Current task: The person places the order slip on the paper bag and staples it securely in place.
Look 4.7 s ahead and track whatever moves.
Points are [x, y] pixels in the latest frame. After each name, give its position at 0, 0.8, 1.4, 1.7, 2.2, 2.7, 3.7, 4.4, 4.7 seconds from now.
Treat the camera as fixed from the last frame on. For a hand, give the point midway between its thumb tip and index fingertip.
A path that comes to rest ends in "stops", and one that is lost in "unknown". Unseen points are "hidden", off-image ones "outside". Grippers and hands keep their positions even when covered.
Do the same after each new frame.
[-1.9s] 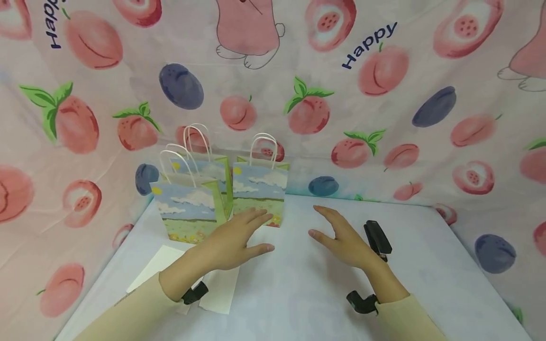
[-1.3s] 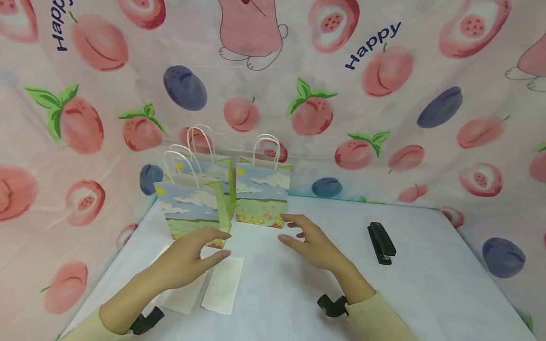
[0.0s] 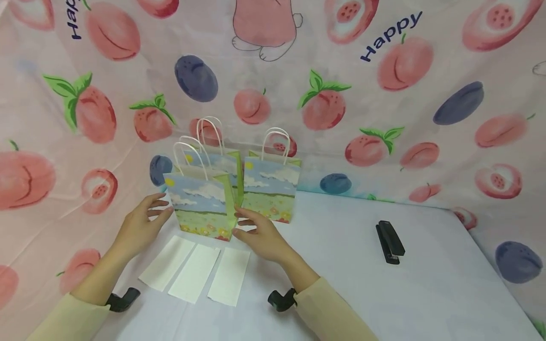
landscape-print paper gift bag: [201, 207] [204, 205] [209, 201] [218, 201] [238, 204] [265, 212] [299, 229] [296, 234] [297, 238]
left hand: [172, 201] [177, 199] [180, 198] [190, 200] [209, 205] [235, 212] [270, 224] [270, 232] [272, 235]
right hand: [235, 218] [227, 224] [238, 218] [249, 218] [271, 220] [298, 225] [329, 222] [326, 231] [328, 232]

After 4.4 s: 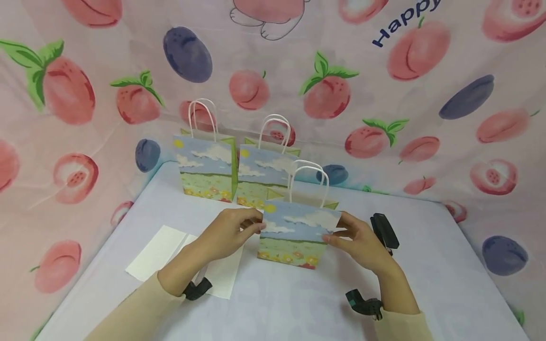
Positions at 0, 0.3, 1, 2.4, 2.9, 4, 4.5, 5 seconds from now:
left hand: [267, 228] [268, 231] [278, 210] [295, 214] [295, 214] [289, 212] [268, 209] [248, 232]

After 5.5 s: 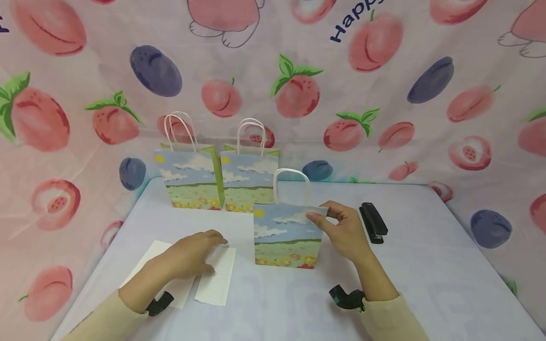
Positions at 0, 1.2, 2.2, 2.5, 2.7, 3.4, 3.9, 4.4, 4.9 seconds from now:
white paper order slip: [217, 275] [217, 272] [231, 260] [241, 253] [249, 247] [266, 231] [275, 230] [285, 230] [287, 229]
left hand: [223, 258] [222, 252] [229, 242] [235, 239] [243, 235] [258, 218] [269, 209] [282, 209] [284, 210]

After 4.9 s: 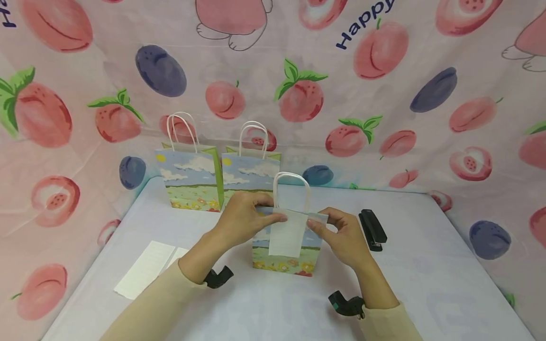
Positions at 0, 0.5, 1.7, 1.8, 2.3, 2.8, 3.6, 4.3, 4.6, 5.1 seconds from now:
black stapler: [373, 229] [373, 229] [373, 229] [373, 229] [373, 229] [373, 229] [370, 231] [366, 229] [362, 226] [362, 201]
left hand: [284, 214] [283, 218] [278, 222] stops
right hand: [311, 222] [305, 223] [307, 223] [308, 223] [333, 211] [364, 208] [378, 225] [369, 223] [366, 220] [368, 205]

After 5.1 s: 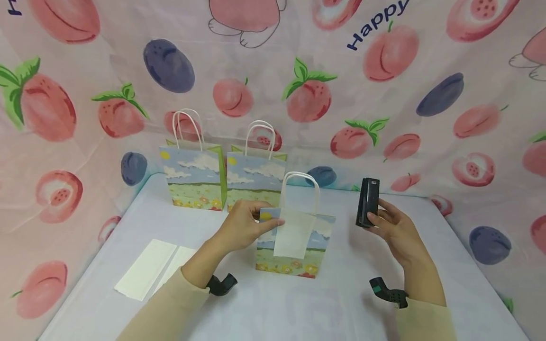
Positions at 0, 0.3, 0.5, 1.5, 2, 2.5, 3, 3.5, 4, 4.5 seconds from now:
landscape-print paper gift bag: [293, 242] [293, 242] [293, 242] [295, 244] [296, 246] [300, 248] [304, 251] stops
white paper order slip: [294, 235] [294, 235] [294, 235] [296, 236] [299, 238] [303, 240] [306, 243] stops
black stapler: [368, 203] [375, 196] [377, 194] [361, 213] [342, 218] [329, 219] [327, 213] stops
left hand: [284, 222] [284, 221] [284, 222] [287, 223] [289, 226] [294, 228] [296, 231] [298, 232] [300, 232] [309, 229]
right hand: [373, 207] [373, 200] [374, 199] [348, 219] [332, 219] [321, 221] [328, 213] stops

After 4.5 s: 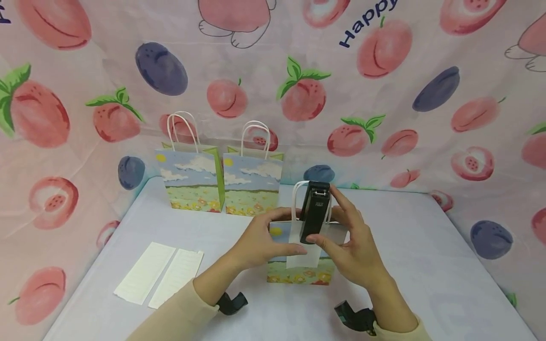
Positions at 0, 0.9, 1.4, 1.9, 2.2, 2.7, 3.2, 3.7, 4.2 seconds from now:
landscape-print paper gift bag: [305, 253] [300, 255] [299, 255] [299, 254] [299, 253] [298, 252] [297, 249] [292, 250] [291, 250]
black stapler: [316, 212] [314, 213] [313, 214] [312, 213] [310, 213] [311, 212] [317, 211] [340, 205] [365, 191]
left hand: [306, 229] [307, 232] [307, 233] [306, 231] [305, 229] [304, 230] [302, 226] [298, 225] [295, 223]
right hand: [321, 215] [311, 227] [309, 226] [308, 224] [307, 223] [308, 223] [319, 215] [334, 212] [356, 198]

